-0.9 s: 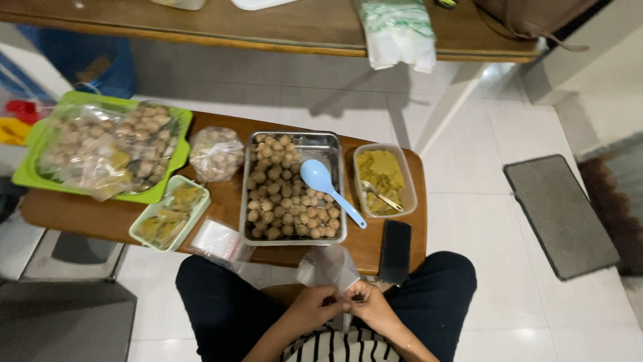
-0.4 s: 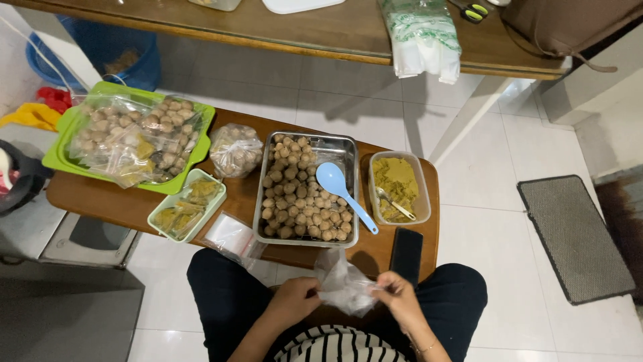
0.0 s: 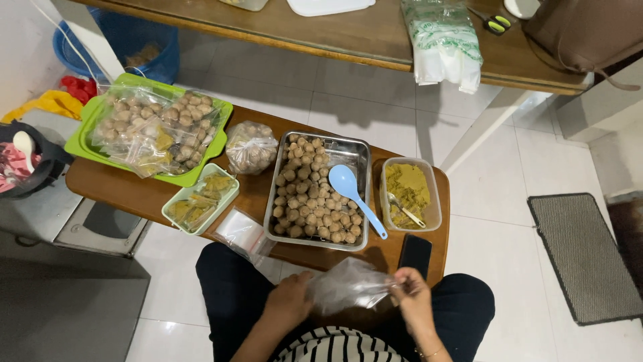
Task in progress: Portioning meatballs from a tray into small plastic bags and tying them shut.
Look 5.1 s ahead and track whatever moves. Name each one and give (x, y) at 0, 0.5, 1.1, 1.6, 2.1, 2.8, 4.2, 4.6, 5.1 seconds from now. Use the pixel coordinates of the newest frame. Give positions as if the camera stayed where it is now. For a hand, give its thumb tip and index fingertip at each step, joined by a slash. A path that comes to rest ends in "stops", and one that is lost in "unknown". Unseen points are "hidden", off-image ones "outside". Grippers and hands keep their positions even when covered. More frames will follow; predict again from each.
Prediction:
empty clear plastic bag: (350, 286) (341, 300) (345, 296) (372, 247) (364, 257) (347, 288) (339, 280) (340, 279) (336, 276)
light blue plastic spoon: (354, 195) (354, 195) (354, 195) (354, 195) (354, 195) (354, 195) (359, 175) (355, 187) (354, 190)
left hand: (311, 301)/(312, 275) (324, 296)/(323, 292) (327, 286)/(332, 288) (314, 282)/(331, 270) (309, 288)/(323, 275) (302, 286)/(313, 279) (315, 283)/(318, 281) stops
right hand: (387, 284)/(395, 279) (373, 301)/(358, 305) (380, 305)/(370, 281) (385, 300)/(391, 269) (390, 293)/(414, 281) (389, 257)/(381, 254) (375, 199)/(371, 178) (370, 214)/(368, 219) (364, 204)/(363, 196)

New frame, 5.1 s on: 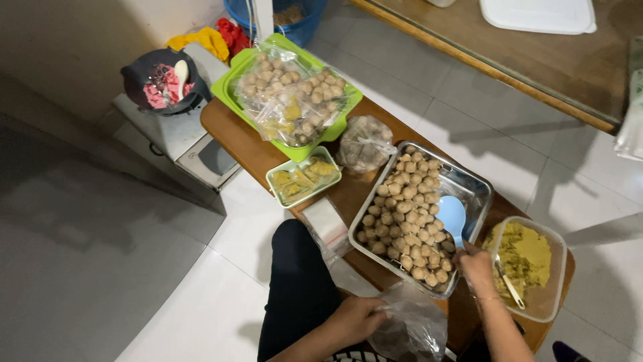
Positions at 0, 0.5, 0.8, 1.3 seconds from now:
empty clear plastic bag: (410, 322) (410, 320) (414, 325) (400, 310)
scoop of three meatballs: hidden (439, 212) (438, 205) (453, 209)
left hand: (387, 314)/(392, 317) (390, 313)/(382, 323) (391, 315)/(389, 320) (376, 287)/(377, 295)
right hand: (460, 251)/(461, 241) (459, 253)/(462, 244) (449, 238)/(446, 241) (466, 256)/(461, 247)

